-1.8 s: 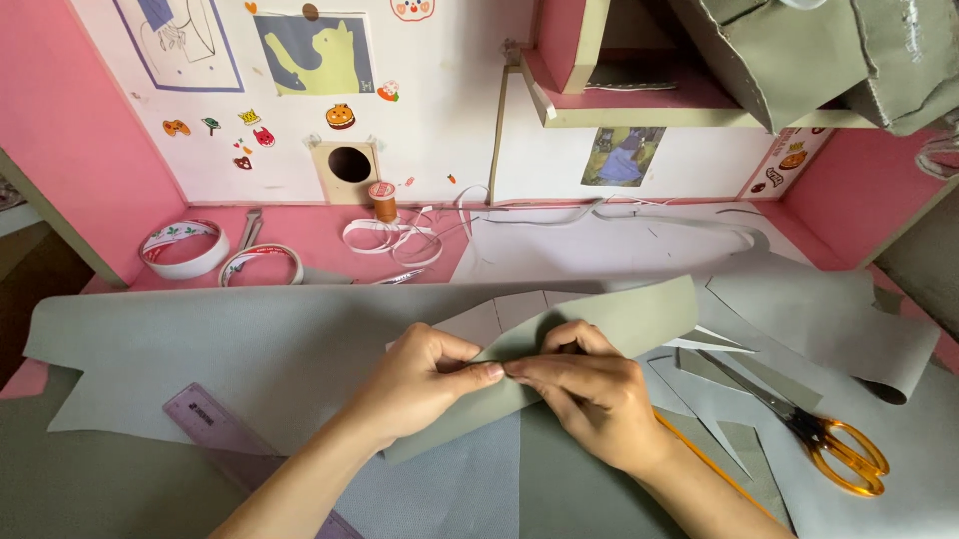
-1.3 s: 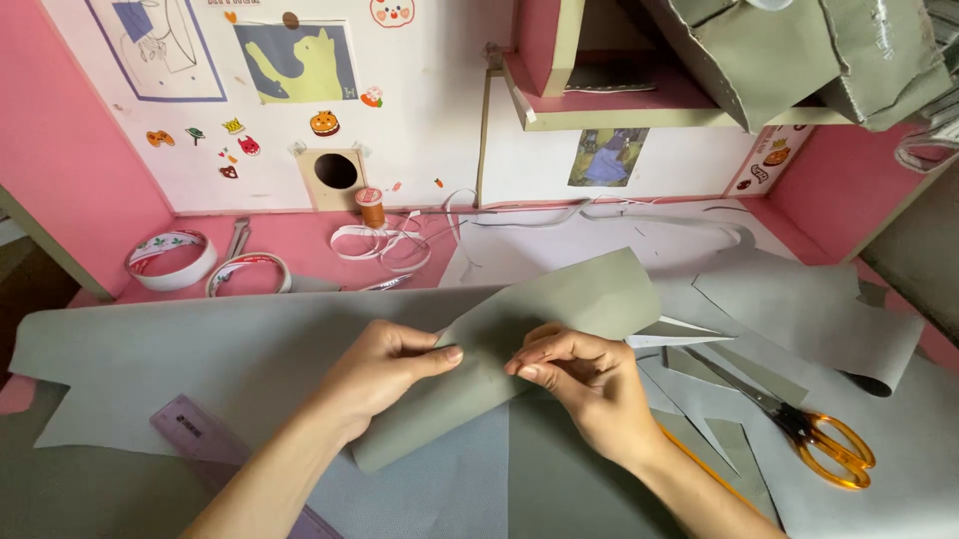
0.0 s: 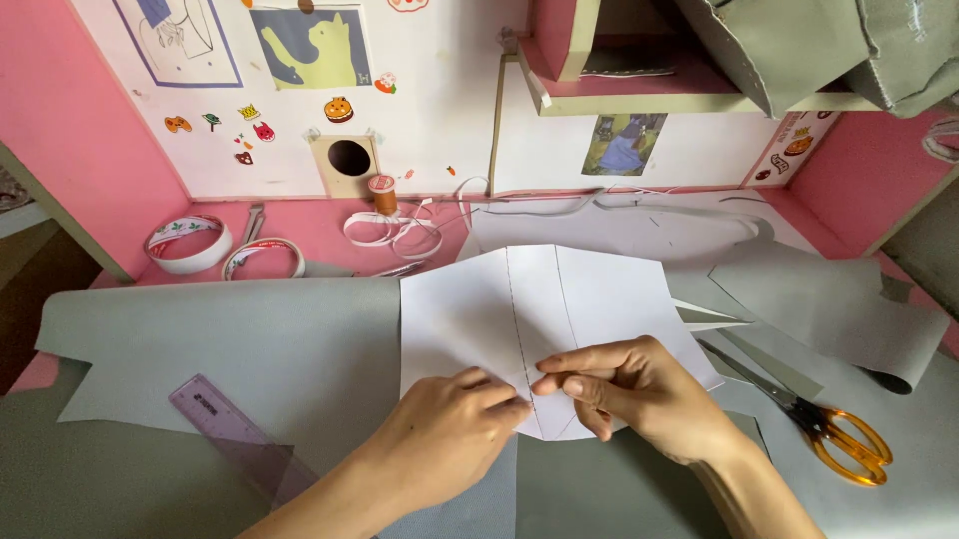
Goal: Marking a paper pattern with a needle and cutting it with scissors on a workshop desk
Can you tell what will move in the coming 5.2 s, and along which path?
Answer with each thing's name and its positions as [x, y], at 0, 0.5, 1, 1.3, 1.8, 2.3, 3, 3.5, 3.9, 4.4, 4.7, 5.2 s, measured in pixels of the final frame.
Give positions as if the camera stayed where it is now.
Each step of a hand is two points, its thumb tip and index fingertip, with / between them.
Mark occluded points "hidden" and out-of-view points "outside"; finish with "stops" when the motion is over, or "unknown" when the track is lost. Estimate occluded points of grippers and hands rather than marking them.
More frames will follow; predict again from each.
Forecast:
sewing needle with thread: [533, 374] [532, 391] [535, 397] [534, 398] [535, 399] [533, 399] [533, 400] [529, 390] [524, 380] [515, 385] stops
left hand: [508, 422]/[513, 414] [512, 434]/[523, 418] [514, 428]/[520, 418] [513, 428]/[519, 417] [512, 429]/[520, 420] [511, 412]/[508, 422] [504, 408]/[521, 409] [502, 376]/[477, 401] [498, 367]/[456, 398] stops
right hand: [564, 387]/[535, 372] [547, 393]/[533, 392] [546, 394]/[533, 399] [547, 393]/[533, 398] [546, 394]/[533, 398] [546, 396]/[534, 399] [541, 401]/[533, 410] [613, 371]/[603, 363] [543, 414]/[532, 396] [532, 417]/[520, 396] stops

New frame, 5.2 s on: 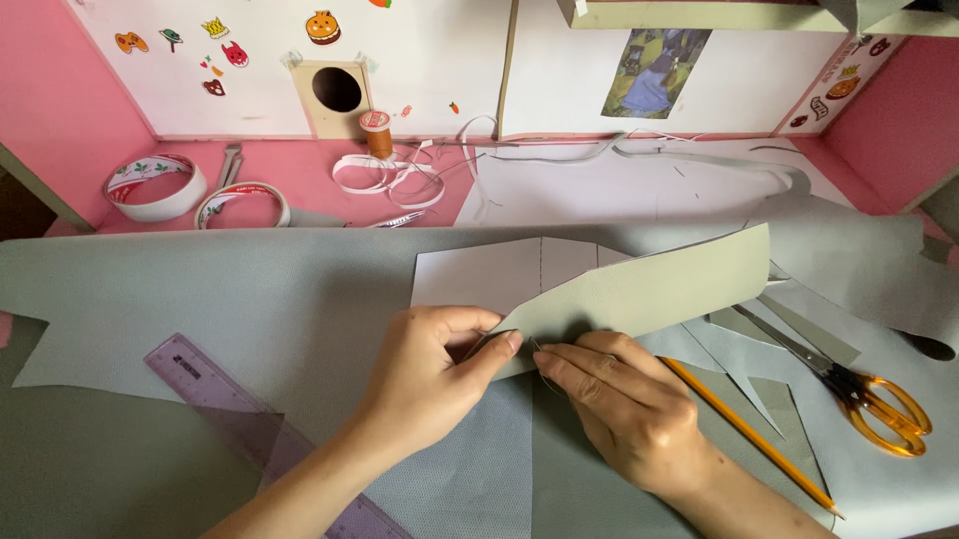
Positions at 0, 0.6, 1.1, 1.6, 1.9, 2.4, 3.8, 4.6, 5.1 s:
white paper pattern with green fabric backing: [572, 293] [572, 297] [566, 285] [561, 274] [561, 283] [557, 283] [557, 304] [562, 311] [565, 313]
sewing needle with thread: [535, 346] [550, 362] [534, 360] [526, 308] [538, 349] [543, 320] [614, 266] [526, 364] [523, 374]
left hand: [517, 336]/[459, 367] [520, 342]/[522, 340] [516, 334]/[519, 337] [502, 328]/[517, 330] [515, 358]/[519, 372] [520, 355]/[522, 363] [507, 397]/[525, 376] [510, 414]/[517, 403] [511, 416]/[518, 398]
right hand: [555, 384]/[541, 356] [540, 401]/[557, 351] [546, 364]/[530, 384] [594, 326]/[585, 348] [578, 346]/[576, 343] [546, 312]/[539, 337] [622, 272]/[622, 273] [538, 362]/[526, 374] [531, 375]/[517, 382]

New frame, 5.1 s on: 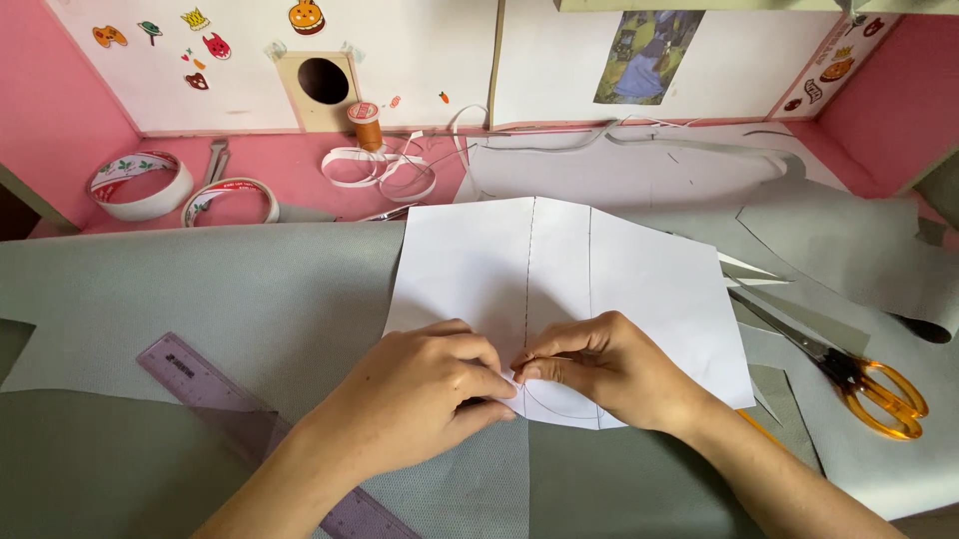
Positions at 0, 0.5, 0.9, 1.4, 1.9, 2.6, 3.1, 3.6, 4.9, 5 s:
white paper pattern with green fabric backing: [559, 307] [559, 308] [560, 307] [560, 305] [559, 305] [557, 303] [560, 302] [559, 302] [525, 257] [527, 255]
sewing needle with thread: [517, 370] [519, 372] [518, 373] [521, 370] [522, 371] [522, 363] [530, 359] [528, 357] [521, 330] [527, 327]
left hand: [506, 413]/[513, 395] [505, 414]/[512, 392] [507, 412]/[512, 394] [492, 386]/[480, 408] [492, 386]/[479, 411] [498, 373]/[494, 388] [496, 382]/[482, 406] [511, 353]/[508, 374] [479, 327]/[498, 328] [482, 328]/[499, 333]
right hand: [526, 371]/[511, 378] [528, 369]/[514, 380] [527, 371]/[512, 379] [528, 367]/[514, 373] [529, 368]/[515, 374] [526, 367]/[516, 375] [529, 357]/[532, 365] [531, 356]/[548, 380] [533, 339]/[519, 347] [538, 332]/[521, 329]

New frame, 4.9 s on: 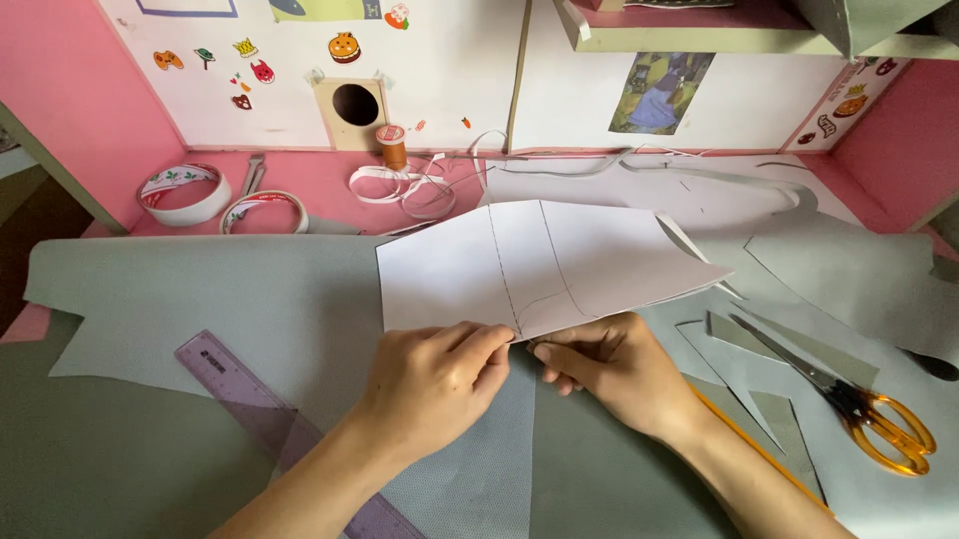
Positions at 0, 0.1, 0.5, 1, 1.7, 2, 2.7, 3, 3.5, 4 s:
white paper pattern with green fabric backing: [535, 275] [537, 274] [533, 270] [531, 275] [520, 266] [525, 261] [530, 296] stops
sewing needle with thread: [529, 344] [535, 342] [541, 327] [546, 328] [630, 268] [624, 269] [586, 305] [546, 342] [532, 371] [536, 365]
left hand: [490, 339]/[507, 341] [492, 340]/[508, 346] [515, 335]/[516, 333] [497, 330]/[502, 335] [455, 305]/[465, 302] [463, 308]/[477, 306] [524, 402]/[527, 391] stops
right hand: [541, 354]/[526, 361] [546, 348]/[529, 344] [556, 330]/[549, 334] [558, 320]/[557, 317] [647, 272]/[631, 270] [639, 276]/[625, 271] [606, 312]/[592, 290] [559, 346]/[540, 349] [540, 375]/[533, 357] [544, 369]/[548, 369]

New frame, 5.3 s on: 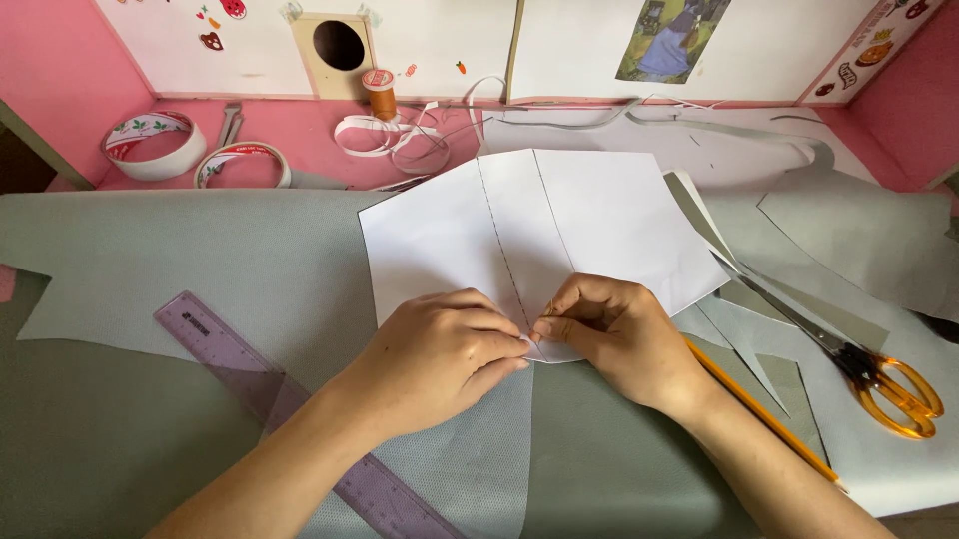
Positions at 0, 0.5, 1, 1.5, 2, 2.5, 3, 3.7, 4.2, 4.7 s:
white paper pattern with green fabric backing: [532, 252] [532, 253] [534, 250] [536, 251] [534, 234] [540, 237] [540, 236] [536, 235] [524, 231] [546, 233]
sewing needle with thread: [536, 328] [536, 327] [548, 313] [575, 286] [532, 289] [528, 292] [523, 302] [529, 311] [542, 320] [527, 299]
left hand: [520, 351]/[516, 361] [520, 352]/[516, 361] [513, 332]/[518, 345] [517, 344]/[510, 349] [498, 284]/[491, 310] [504, 289]/[499, 313] [506, 288]/[505, 311] [506, 314]/[519, 299] [503, 330]/[521, 308] [512, 297]/[505, 308]
right hand: [539, 327]/[540, 326] [540, 329]/[539, 326] [536, 332]/[543, 335] [590, 281]/[593, 284] [558, 298]/[557, 301] [542, 312]/[533, 315] [540, 311]/[516, 316] [540, 312]/[538, 350] [544, 310]/[545, 353] [538, 309]/[514, 315]

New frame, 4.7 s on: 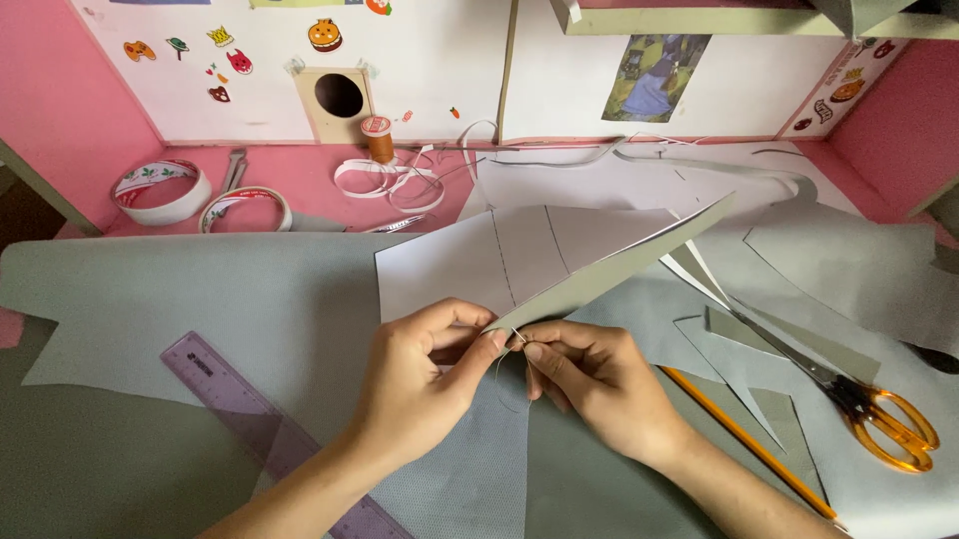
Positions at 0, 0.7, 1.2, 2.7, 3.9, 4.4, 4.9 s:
sewing needle with thread: [518, 337] [522, 342] [528, 351] [523, 356] hidden [525, 349] [525, 350]
left hand: [503, 336]/[497, 347] [506, 341]/[491, 353] [505, 352]/[513, 350] [504, 358]/[509, 356] [498, 372]/[522, 362] [505, 375]/[517, 361] [519, 386]/[522, 364]
right hand: [528, 347]/[506, 352] [532, 351]/[505, 359] [532, 349]/[538, 390] [530, 351]/[534, 391] [542, 356]/[533, 390] [541, 357]/[543, 397] [538, 360]/[536, 400]

